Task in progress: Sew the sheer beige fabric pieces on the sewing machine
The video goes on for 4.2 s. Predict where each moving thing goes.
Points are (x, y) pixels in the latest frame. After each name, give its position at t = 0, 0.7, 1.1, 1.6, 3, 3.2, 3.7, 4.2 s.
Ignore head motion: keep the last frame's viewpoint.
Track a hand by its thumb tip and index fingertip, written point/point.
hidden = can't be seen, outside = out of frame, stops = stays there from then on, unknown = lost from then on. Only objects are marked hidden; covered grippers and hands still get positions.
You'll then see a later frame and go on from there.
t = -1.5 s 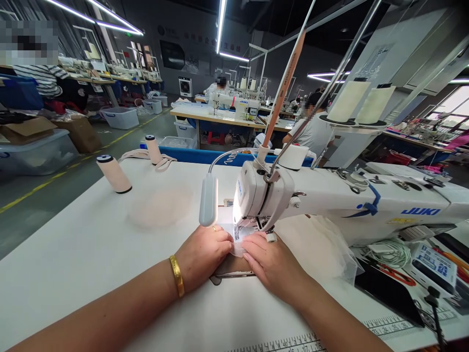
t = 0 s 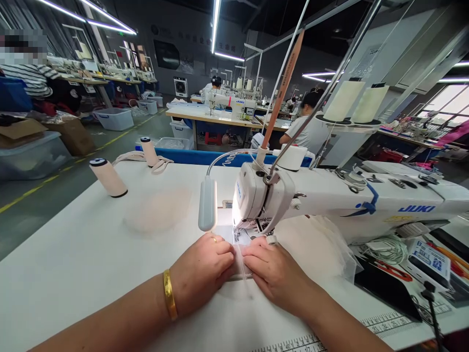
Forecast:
sheer beige fabric piece: (240, 264) (239, 258) (240, 258) (238, 245) (238, 239) (238, 237) (225, 255) (216, 266)
left hand: (233, 259)/(228, 272) (225, 252)/(235, 260) (228, 270)/(244, 281) (226, 247)/(227, 261) (229, 244)/(232, 253) (228, 241)/(233, 244) (218, 262)/(210, 273) (207, 238)/(205, 246)
right hand: (253, 263)/(242, 270) (257, 257)/(243, 259) (256, 268)/(244, 274) (251, 256)/(244, 260) (252, 246)/(241, 245) (250, 244)/(241, 241) (238, 270)/(221, 257) (238, 306)/(222, 314)

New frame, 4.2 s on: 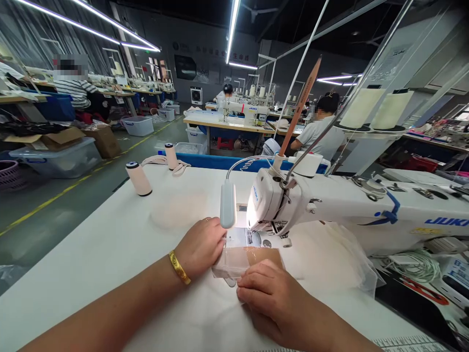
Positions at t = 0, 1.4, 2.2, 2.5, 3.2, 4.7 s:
sheer beige fabric piece: (232, 262) (252, 263) outside (261, 290) (254, 269) (259, 243)
left hand: (223, 236)/(221, 243) (244, 246)/(251, 254) (281, 312)/(279, 323) (245, 261)/(245, 263) (250, 253)/(251, 263) (249, 249)/(248, 252)
right hand: (253, 302)/(238, 306) (261, 259)/(259, 267) (285, 312)/(293, 320) (258, 257)/(264, 261) (263, 256)/(253, 259) (270, 242)/(264, 254)

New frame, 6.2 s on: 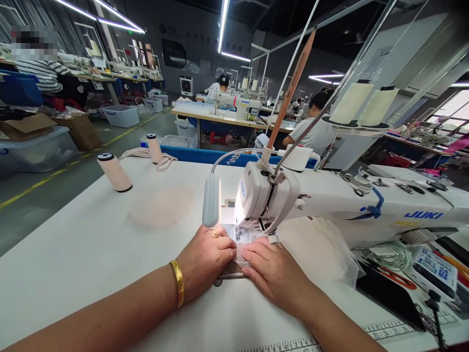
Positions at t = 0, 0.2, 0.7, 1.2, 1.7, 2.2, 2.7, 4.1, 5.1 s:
sheer beige fabric piece: (240, 252) (240, 253) (241, 244) (240, 240) (239, 252) (241, 250) (240, 246) (219, 264) (122, 219)
left hand: (231, 251)/(236, 258) (231, 252)/(236, 258) (232, 241)/(235, 249) (232, 241)/(233, 236) (231, 263)/(229, 270) (235, 259)/(235, 269) (226, 256)/(232, 267) (211, 256)/(212, 265) (128, 196)/(124, 207)
right hand: (245, 266)/(240, 261) (246, 265)/(240, 260) (247, 254)/(241, 251) (249, 250)/(242, 243) (249, 260)/(236, 254) (254, 260)/(242, 263) (256, 255)/(239, 252) (243, 272)/(228, 251) (170, 198)/(181, 202)

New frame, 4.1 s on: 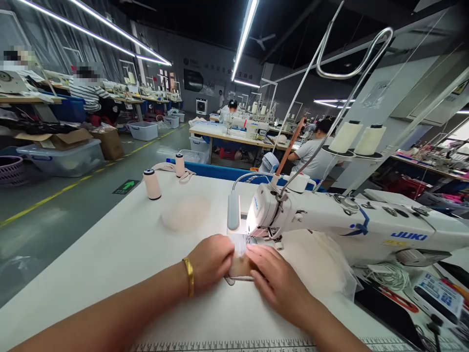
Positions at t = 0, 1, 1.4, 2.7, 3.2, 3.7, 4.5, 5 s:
sheer beige fabric piece: (240, 255) (170, 218) (175, 213) hidden (197, 212) stops
sheer beige fabric piece: hidden hidden hidden (305, 244) (291, 267) (258, 287) (254, 277) (256, 284)
left hand: (228, 255)/(229, 263) (172, 201)/(165, 210) (165, 197)/(163, 204) unknown
right hand: (255, 270)/(243, 252) (198, 205)/(204, 209) (198, 193)/(201, 197) (318, 256)/(314, 248) (312, 276)/(302, 276) (273, 292)/(266, 275) (250, 270)/(257, 264) (250, 260)/(253, 264)

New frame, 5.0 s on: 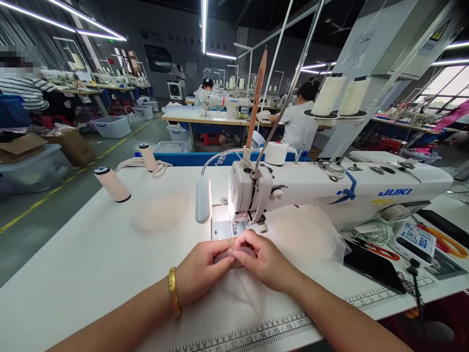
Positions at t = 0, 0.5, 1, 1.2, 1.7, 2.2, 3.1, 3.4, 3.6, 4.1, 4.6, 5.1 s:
left hand: (240, 255)/(232, 272) (239, 252)/(232, 259) (240, 250)/(236, 258) (238, 251)/(235, 259) (243, 253)/(241, 251) (243, 252)/(231, 253) (239, 246)/(240, 252) (238, 246)/(240, 253) (240, 246)/(240, 248) (240, 244)/(232, 250) (239, 245)/(236, 253) (240, 251)/(232, 263)
right hand: (233, 252)/(237, 255) (235, 251)/(240, 256) (236, 249)/(241, 252) (238, 250)/(243, 256) (239, 250)/(240, 256) (240, 249)/(242, 256) (239, 247)/(237, 246) (239, 247)/(237, 250) (239, 246)/(239, 249) (239, 243)/(239, 249) (235, 248)/(233, 244) (240, 253)/(245, 257)

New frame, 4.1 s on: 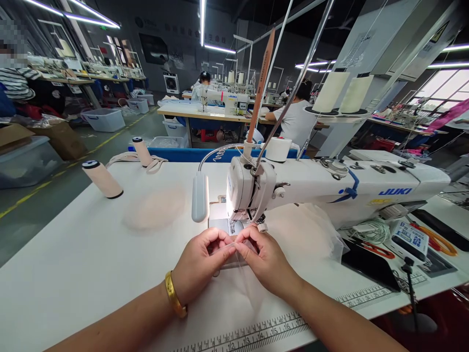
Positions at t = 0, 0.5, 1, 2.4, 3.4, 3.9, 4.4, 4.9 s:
sheer beige fabric piece: (238, 269) (237, 270) (240, 282) (237, 259) (236, 241) (234, 235) (235, 237) (237, 255)
left hand: (238, 244)/(229, 249) (238, 244)/(234, 252) (239, 250)/(230, 262) (229, 245)/(236, 246) (223, 249)/(225, 252) (229, 242)/(233, 247) (234, 240)/(230, 253) (227, 257)/(232, 269)
right hand: (237, 242)/(237, 248) (233, 247)/(231, 243) (238, 252)/(243, 256) (245, 236)/(235, 239) (246, 242)/(242, 248) (248, 233)/(246, 244) (250, 236)/(247, 246) (246, 263)/(250, 268)

